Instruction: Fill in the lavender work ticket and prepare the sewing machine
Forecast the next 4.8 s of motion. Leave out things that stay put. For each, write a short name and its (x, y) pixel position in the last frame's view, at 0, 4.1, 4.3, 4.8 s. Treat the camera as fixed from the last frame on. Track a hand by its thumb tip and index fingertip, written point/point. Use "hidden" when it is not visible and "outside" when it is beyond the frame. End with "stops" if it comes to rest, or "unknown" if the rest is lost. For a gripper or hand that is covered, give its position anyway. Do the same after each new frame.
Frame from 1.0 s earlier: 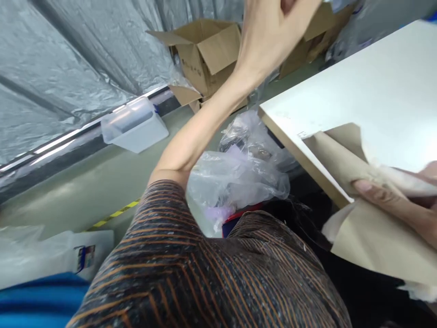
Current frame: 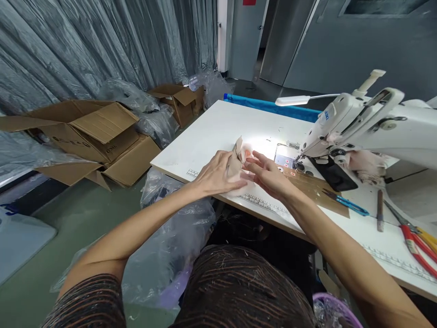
clear plastic bag: (160, 251) (151, 284) (154, 288) (153, 293)
lavender work ticket: (175, 290) (156, 274) (157, 270) (157, 279)
left hand: (245, 182)/(235, 155) (146, 271)/(149, 251) (148, 271)/(155, 261) (154, 258)/(158, 267)
right hand: (245, 162)/(252, 149) (193, 242)/(200, 244) (196, 244)/(203, 247) (195, 249)/(203, 255)

